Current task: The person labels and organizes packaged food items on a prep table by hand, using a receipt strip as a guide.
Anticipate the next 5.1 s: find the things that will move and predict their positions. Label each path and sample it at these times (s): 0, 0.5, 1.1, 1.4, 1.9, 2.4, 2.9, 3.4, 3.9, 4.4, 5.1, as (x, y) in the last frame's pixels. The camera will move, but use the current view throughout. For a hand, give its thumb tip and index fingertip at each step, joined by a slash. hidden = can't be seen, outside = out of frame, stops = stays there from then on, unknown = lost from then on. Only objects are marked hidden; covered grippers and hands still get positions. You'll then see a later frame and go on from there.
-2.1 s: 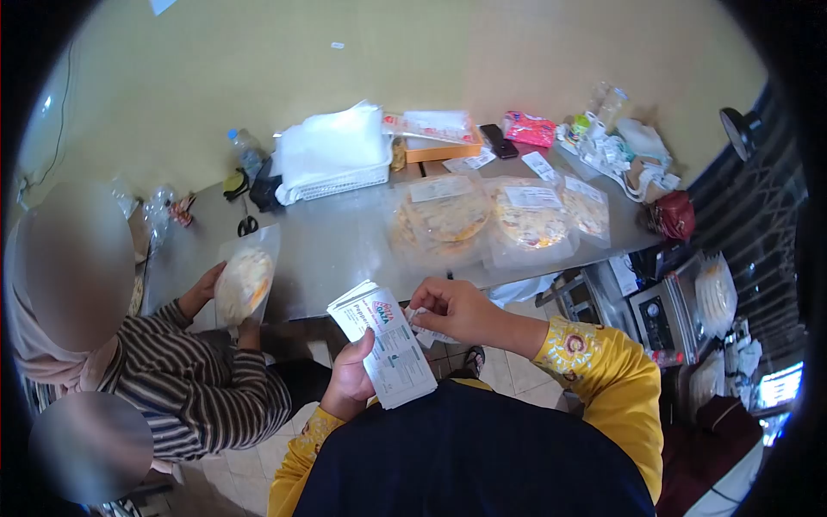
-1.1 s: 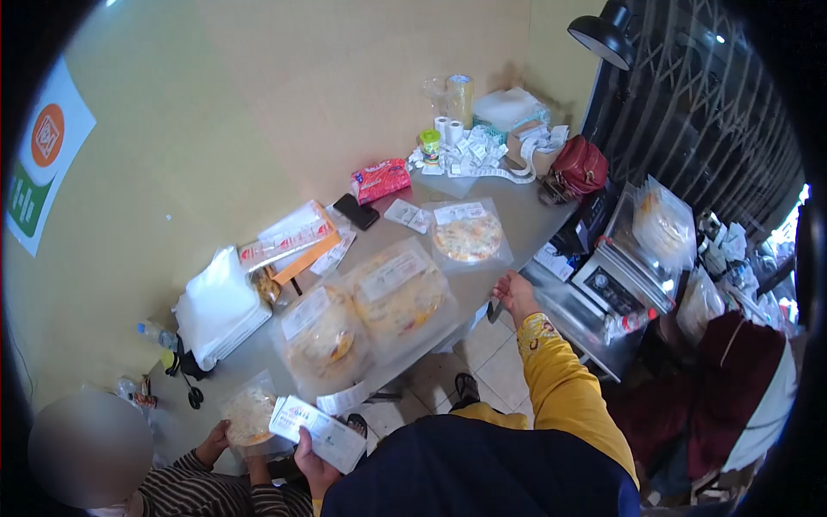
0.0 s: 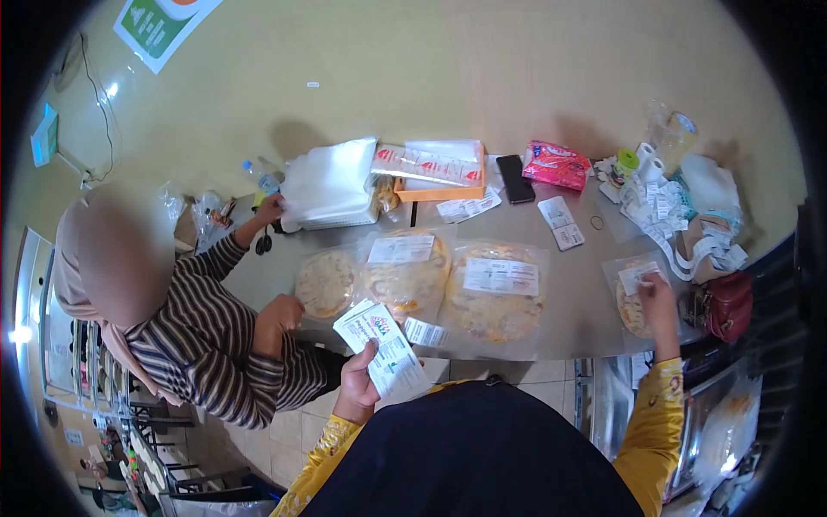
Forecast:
stack of printed label cards: (384, 352) (332, 365) (280, 385) (265, 387) (255, 384) (257, 379) (253, 379) (262, 381) (286, 379) (321, 387) (314, 396)
strip of small printed stickers: (423, 332) (354, 357) (300, 374) (281, 379) (276, 372) (273, 366) (284, 370) (287, 368) (312, 365) (357, 374) (352, 389)
small bagged pizza: (326, 283) (326, 283) (326, 283) (326, 283) (326, 283) (326, 283) (326, 283) (307, 285) (504, 374) (653, 296) (636, 260)
single printed label card: hidden (300, 372) (257, 381) (304, 340) (306, 298) (309, 288) (306, 272) (340, 298) (438, 366) (660, 277) (569, 286)
left hand: (368, 343)/(388, 322) (320, 355)/(341, 345) (272, 377)/(288, 372) (258, 382)/(272, 378) (248, 379)/(263, 375) (249, 374)/(264, 371) (245, 373)/(262, 370) (255, 372)/(272, 373) (276, 370)/(297, 369) (320, 388)/(337, 376) (304, 389)/(333, 372)
right hand: (642, 287)/(645, 280) (340, 365)/(348, 355) (295, 375)/(300, 374) (331, 343)/(337, 345) (332, 301)/(337, 302) (330, 296)/(338, 296) (325, 300)/(330, 292) (282, 273)/(285, 269) (514, 381)/(506, 358) (692, 295)/(686, 293) (346, 381)/(340, 371)

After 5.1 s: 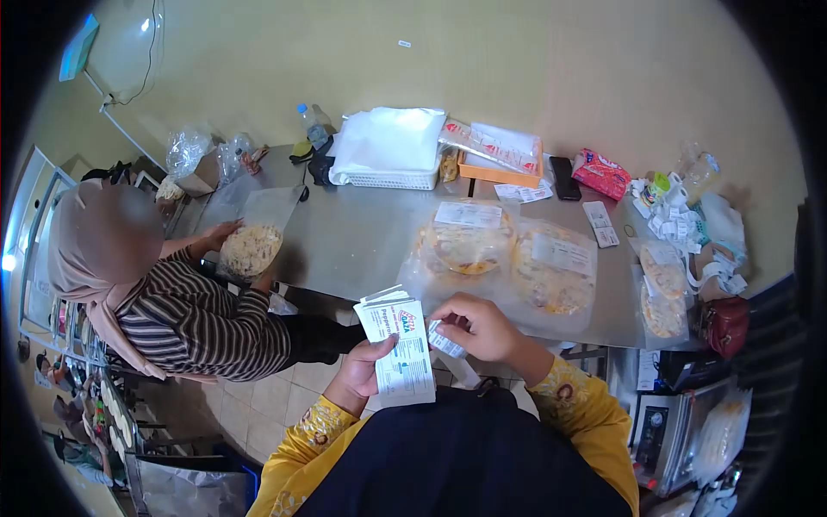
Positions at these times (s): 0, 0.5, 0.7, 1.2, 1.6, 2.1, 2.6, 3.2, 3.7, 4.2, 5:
stack of printed label cards: (398, 349) (296, 325) (286, 322) (294, 299) (302, 294) (311, 297) (335, 312) (344, 327) (317, 352) (303, 350) (302, 350)
strip of small printed stickers: (447, 341) (326, 327) (313, 328) (321, 280) (333, 279) (340, 280) (361, 291) (350, 321) (343, 340) (330, 345) (328, 346)
single printed label card: (402, 353) (297, 328) (288, 323) (301, 303) (309, 299) (317, 301) (340, 313) (370, 297) (334, 280) (374, 248) (327, 284)
left hand: (393, 339)/(419, 325) (288, 308)/(317, 306) (279, 304)/(308, 304) (277, 285)/(311, 285) (283, 282)/(318, 280) (294, 282)/(326, 279) (329, 298)/(347, 294) (344, 324)/(356, 320) (315, 350)/(329, 349) (303, 349)/(314, 347) (301, 348)/(313, 347)
right hand: (444, 332)/(437, 321) (325, 317)/(320, 313) (317, 315)/(313, 314) (291, 311)/(295, 310) (298, 306)/(302, 304) (328, 323)/(341, 311) (351, 316)/(359, 312) (382, 299)/(385, 299) (337, 286)/(336, 288) (377, 255)/(379, 257) (337, 282)/(339, 282)

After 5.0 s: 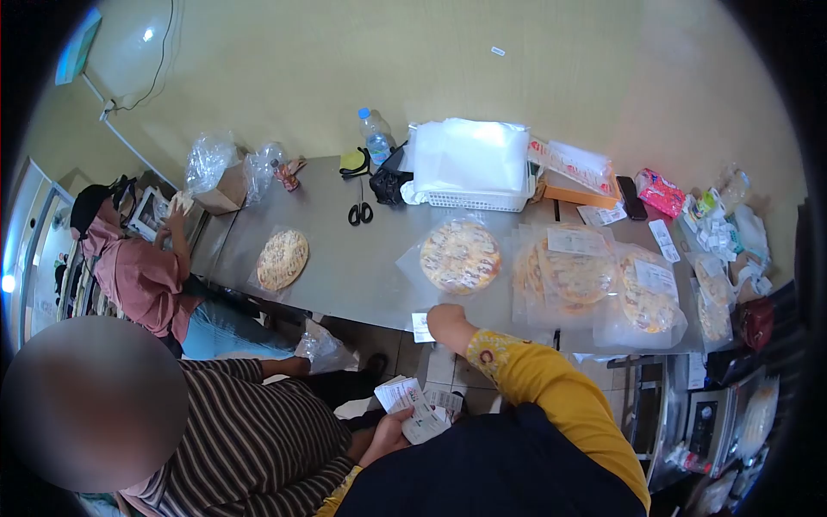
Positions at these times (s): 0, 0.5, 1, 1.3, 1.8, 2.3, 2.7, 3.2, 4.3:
stack of printed label cards: (411, 408) (411, 399) (402, 399) (398, 397) (399, 392) stops
strip of small printed stickers: (443, 399) (438, 389) (434, 388) (432, 387) (437, 384) (431, 385) (433, 384) (434, 387) (442, 386)
small bagged pizza: (460, 256) (460, 256) (460, 256) (460, 256) (460, 256) (460, 256) (460, 256) (460, 256) (456, 291)
single printed label card: (424, 327) (464, 369) (461, 299) (454, 297) (460, 289) (462, 270) (464, 264) (464, 268) hidden
left hand: (412, 407)/(422, 402) (412, 396)/(419, 389) (404, 396)/(413, 390) (402, 397)/(412, 392) (403, 392)/(412, 388) (401, 393)/(409, 390) (403, 391)/(410, 388) (403, 393)/(411, 388) (405, 395)/(419, 388)
right hand: (438, 325)/(438, 324) (476, 370)/(480, 373) (463, 309)/(463, 311) (452, 307)/(451, 306) (470, 300)/(467, 301) (471, 276)/(468, 280) (476, 276)/(472, 276) (480, 276)/(473, 279) (444, 271)/(437, 276)

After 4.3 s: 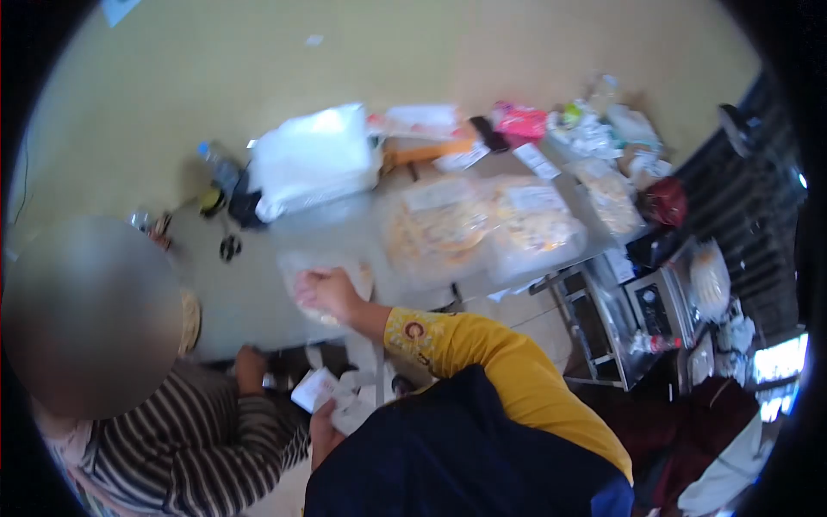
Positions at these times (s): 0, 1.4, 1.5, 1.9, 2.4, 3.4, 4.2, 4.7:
stack of printed label cards: (328, 399) (491, 320) (518, 299) (545, 279) (479, 337) (420, 341) (463, 295) (432, 323)
strip of small printed stickers: (362, 380) (506, 280) (535, 261) (576, 256) (523, 310) (468, 302) (499, 256) (460, 275)
small bagged pizza: (329, 287) (608, 185) stops
single printed label card: hidden hidden hidden (548, 280) (483, 339) (433, 342) (475, 294) (443, 322)
left hand: (332, 402)/(343, 390) (497, 319)/(486, 299) (522, 295)/(511, 273) (550, 272)/(537, 253) (473, 325)/(481, 307) (391, 331)/(431, 312) (447, 300)/(466, 276) (403, 320)/(432, 294)
right hand: (309, 273)/(305, 280) (621, 185)/(623, 188) (613, 189)/(611, 188) (578, 249)/(569, 243) (517, 303)/(508, 295) (444, 360)/(441, 357) (488, 310)/(485, 305) (462, 320)/(467, 305)

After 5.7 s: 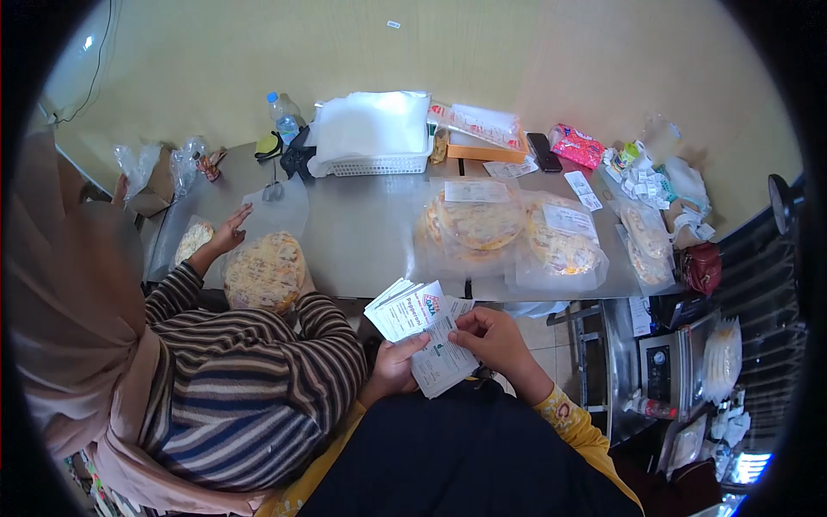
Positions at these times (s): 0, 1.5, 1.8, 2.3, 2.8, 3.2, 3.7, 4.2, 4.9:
stack of printed label cards: (421, 337) (419, 325) (413, 331) (415, 335) (422, 348) (423, 374) (421, 385) (393, 369) (382, 368)
strip of small printed stickers: (459, 308) (454, 299) (439, 303) (440, 311) (442, 318) (447, 344) (439, 356) (420, 347) (406, 350)
single printed label card: (435, 339) (428, 325) (423, 331) (450, 319) (560, 278) (522, 279) (477, 280) (465, 291) (441, 311)
left hand: (425, 337)/(432, 314) (421, 322)/(428, 307) (414, 328)/(420, 311) (417, 326)/(423, 313) (422, 343)/(420, 329) (428, 370)/(424, 358) (426, 379)/(419, 368) (395, 370)/(396, 360) (378, 369)/(384, 359)
right hand: (455, 337)/(461, 329) (463, 302)/(466, 296) (438, 324)/(442, 313) (465, 317)/(469, 311) (567, 278)/(561, 263) (534, 281)/(527, 271) (488, 281)/(480, 271) (476, 297)/(467, 288) (449, 318)/(445, 311)

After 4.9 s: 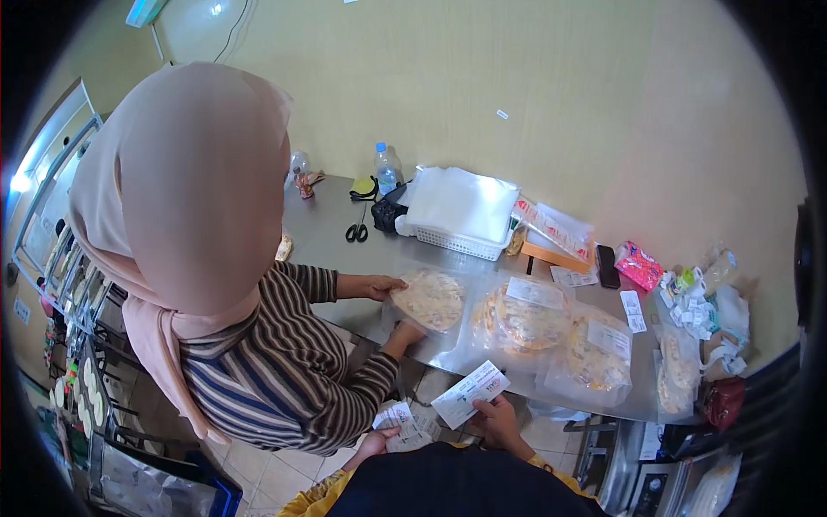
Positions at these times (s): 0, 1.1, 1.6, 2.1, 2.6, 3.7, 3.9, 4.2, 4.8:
stack of printed label cards: (399, 425) (348, 446) (334, 434) (334, 431) (329, 430) (326, 420) (344, 417) (377, 419) (503, 396)
strip of small printed stickers: (426, 417) hidden (362, 433) (362, 430) (357, 426) (376, 420) (379, 419) (414, 421) (541, 395)
small bagged pizza: (429, 300) (429, 300) (429, 300) (429, 300) (429, 300) (426, 304) (431, 349) (586, 402) (645, 366)
single printed label card: (470, 394) (409, 363) (414, 348) (427, 311) (438, 291) hidden hidden (590, 380) (651, 347)
left hand: (395, 424)/(404, 419) (336, 442)/(344, 437) (335, 438)/(343, 432) (334, 436)/(340, 432) (332, 433)/(339, 432) (337, 416)/(345, 413) (349, 414)/(358, 409) (378, 418)/(387, 412) (504, 403)/(513, 383)
right hand: (475, 402)/(474, 395) (412, 365)/(410, 362) (419, 350)/(418, 349) (430, 321)/(427, 320) (435, 302)/(440, 300) (432, 293)/(429, 286) (469, 322)/(461, 316) (645, 397)/(634, 380) (667, 377)/(667, 373)

